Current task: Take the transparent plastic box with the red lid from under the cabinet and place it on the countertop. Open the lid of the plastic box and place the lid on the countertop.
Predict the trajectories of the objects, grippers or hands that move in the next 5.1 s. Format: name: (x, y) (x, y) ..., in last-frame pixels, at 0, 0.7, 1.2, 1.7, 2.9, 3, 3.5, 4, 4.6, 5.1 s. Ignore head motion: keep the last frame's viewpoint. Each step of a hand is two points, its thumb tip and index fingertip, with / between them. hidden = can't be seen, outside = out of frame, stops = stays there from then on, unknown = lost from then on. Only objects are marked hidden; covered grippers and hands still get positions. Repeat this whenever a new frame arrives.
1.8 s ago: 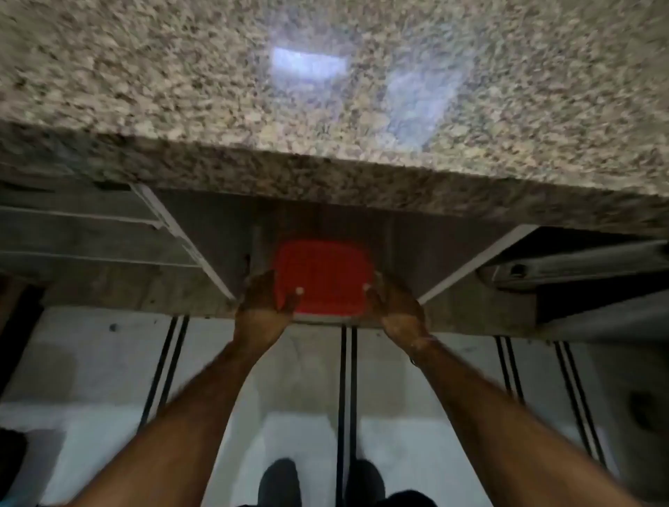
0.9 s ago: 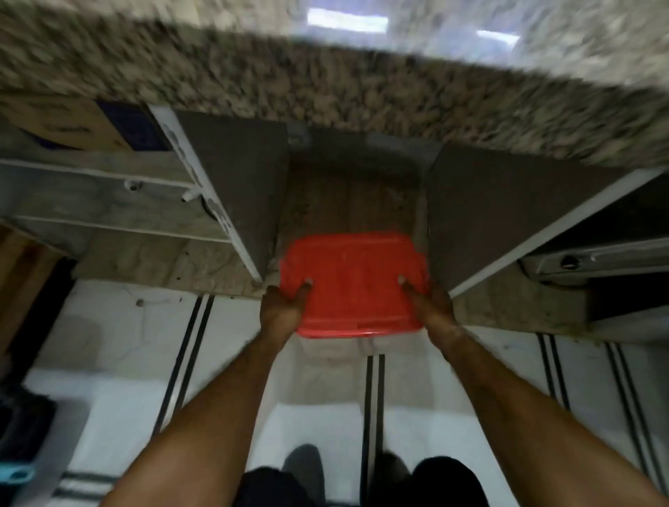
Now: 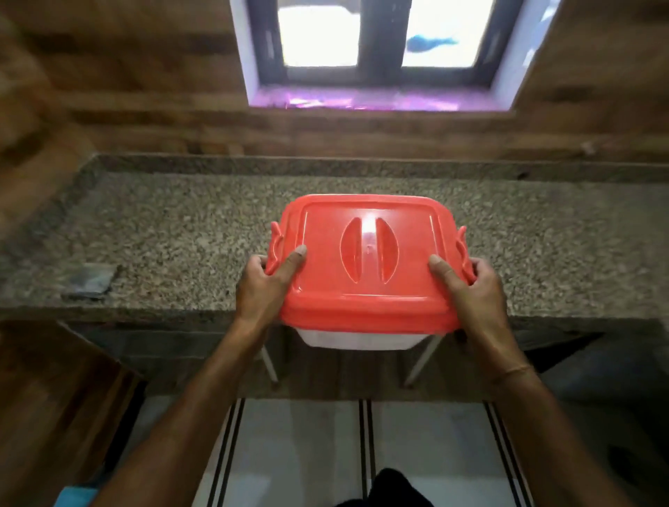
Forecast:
transparent plastic box: (364, 319) (412, 205) (410, 202) (407, 197) (417, 176) (417, 176) (418, 174) (415, 176) (405, 181) (405, 181)
red plastic lid: (369, 259) (406, 181) (403, 184) (405, 179) (454, 139) (485, 143) (500, 214) (474, 235) (481, 223) (481, 223)
left hand: (304, 247)/(286, 262) (368, 164)/(348, 186) (336, 170)/(350, 186) (373, 158)/(354, 161) (411, 115)/(386, 123) (428, 118)/(413, 136) (474, 169)/(456, 176) (476, 167)/(459, 176) (414, 135)/(391, 127) (160, 33)/(123, 3)
right hand: (434, 258)/(449, 257) (447, 174)/(457, 183) (447, 162)/(456, 174) (465, 160)/(450, 183) (494, 144)/(500, 139) (522, 153)/(526, 147) (537, 209)/(543, 206) (506, 233)/(518, 230) (459, 123)/(455, 124) (205, 19)/(205, 14)

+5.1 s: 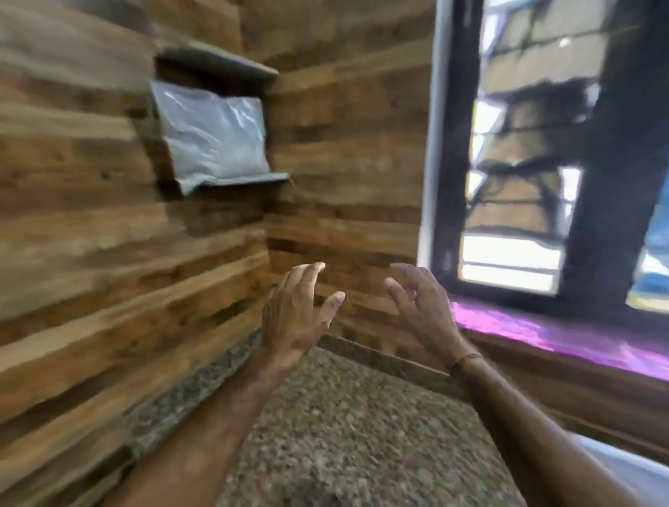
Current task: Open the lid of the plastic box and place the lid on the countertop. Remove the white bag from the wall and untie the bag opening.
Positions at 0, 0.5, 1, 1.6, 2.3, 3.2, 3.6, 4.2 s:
white zip bag: (212, 136) (212, 136) (212, 136) (197, 139) (292, 231) outside outside outside
left hand: (343, 292)/(322, 264) (233, 173)/(216, 149) (199, 104)/(181, 81) (182, 78)/(177, 77) (272, 164)/(261, 167) (394, 504)/outside (369, 495)/(356, 493) outside
right hand: (389, 280)/(390, 271) (264, 163)/(268, 159) (219, 115)/(218, 98) (238, 103)/(236, 95) (344, 182)/(350, 182) (479, 458)/(479, 471) outside/(373, 496) (358, 505)/outside

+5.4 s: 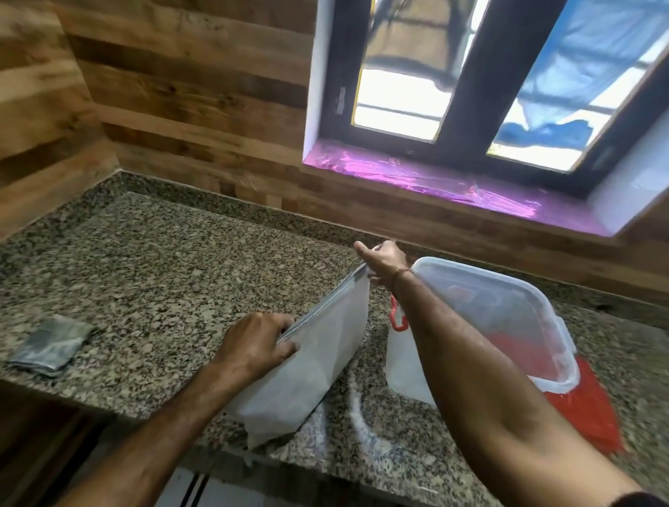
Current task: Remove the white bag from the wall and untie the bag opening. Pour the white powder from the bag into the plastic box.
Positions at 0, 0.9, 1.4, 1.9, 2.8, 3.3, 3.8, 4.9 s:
white zip bag: (308, 361) (311, 367) (314, 364) (312, 360) (286, 359) (286, 366) (285, 369) (468, 236)
left hand: (302, 338)/(292, 333) (202, 374)/(223, 392) (240, 399)/(238, 395) (252, 391)/(260, 394) (234, 359)/(245, 383) (222, 389)/(218, 398) (241, 369)/(226, 379) (435, 222)/(417, 220)
right hand: (355, 242)/(366, 259) (364, 279)/(362, 278) (359, 275)/(360, 272) (344, 271)/(360, 278) (305, 309)/(334, 315) (326, 321)/(333, 330) (329, 343)/(336, 345) (516, 219)/(512, 224)

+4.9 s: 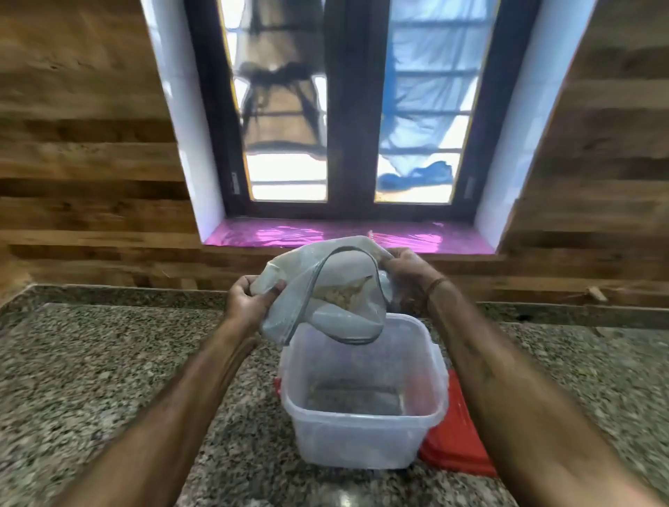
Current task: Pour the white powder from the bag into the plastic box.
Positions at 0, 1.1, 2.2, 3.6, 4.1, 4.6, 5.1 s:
white zip bag: (326, 287) (357, 330) (367, 332) (376, 343) (378, 341) (372, 328) (379, 331)
left hand: (286, 282)/(269, 284) (301, 318)/(294, 316) (306, 302)/(300, 295) (398, 287)/(380, 287) (402, 267)/(394, 272) (394, 246)/(387, 256) (397, 249)/(388, 260)
right hand: (372, 262)/(369, 268) (411, 292)/(402, 301) (430, 279)/(437, 272) (408, 273)/(414, 275) (419, 291)/(420, 289) (433, 256)/(420, 247) (419, 266)/(409, 267)

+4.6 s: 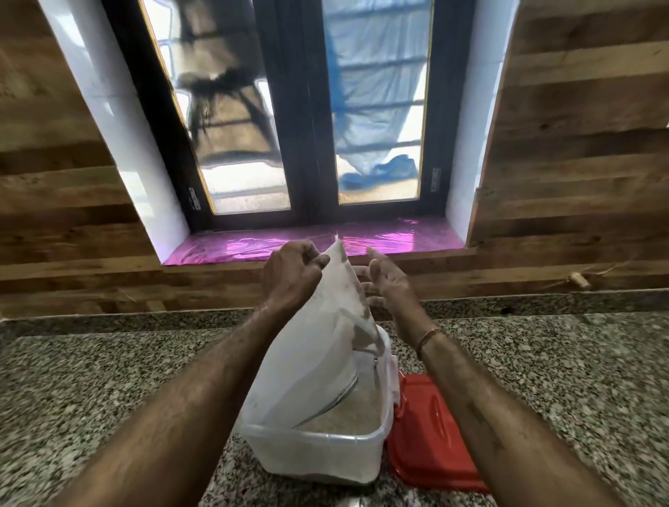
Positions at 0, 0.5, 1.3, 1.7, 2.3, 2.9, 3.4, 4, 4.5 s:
white zip bag: (308, 345) (317, 348) (304, 342) (307, 344) (309, 359) (310, 365) (302, 368) (309, 359) (307, 362)
left hand: (327, 254)/(319, 266) (332, 257)/(323, 269) (303, 248)/(299, 257) (305, 248)/(300, 258) (340, 270)/(328, 280) (258, 367)/(253, 351) (261, 326)/(255, 322) (256, 374)/(245, 382) (250, 306)/(260, 309)
right hand: (370, 260)/(361, 251) (352, 274)/(350, 274) (333, 366)/(347, 371) (353, 381)/(357, 378) (352, 335)/(352, 330) (371, 291)/(373, 302) (288, 300)/(286, 282) (281, 292)/(288, 294) (287, 295)/(290, 300)

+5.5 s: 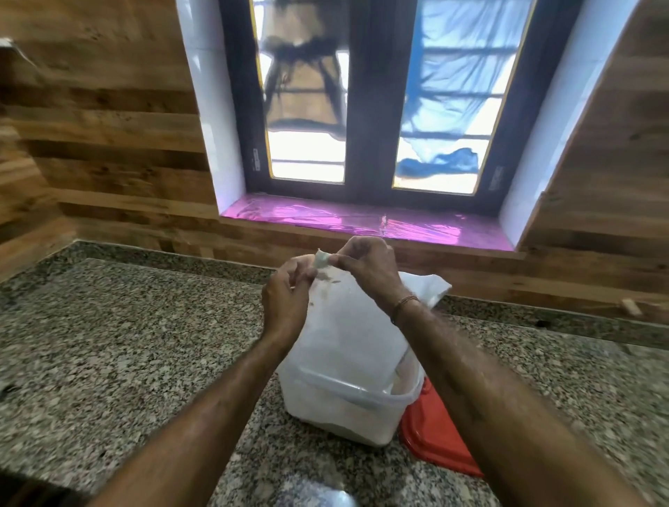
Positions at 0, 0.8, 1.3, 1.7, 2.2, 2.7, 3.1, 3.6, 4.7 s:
white zip bag: (352, 324) (347, 346) (352, 316) (363, 313) (357, 319) (358, 330) (350, 329) (347, 316) (349, 287)
left hand: (312, 266)/(317, 267) (311, 317)/(300, 319) (305, 308)/(305, 308) (309, 319)/(299, 325) (297, 321)/(286, 329) (325, 290)/(316, 294) (326, 273)/(317, 276) (291, 271)/(287, 263) (296, 293)/(293, 286)
right hand: (328, 257)/(337, 263) (316, 323)/(313, 309) (353, 258)/(360, 267) (379, 250)/(385, 262) (366, 263)/(372, 273) (355, 283)/(365, 290) (341, 270)/(348, 275) (428, 280)/(436, 280) (405, 301)/(402, 296)

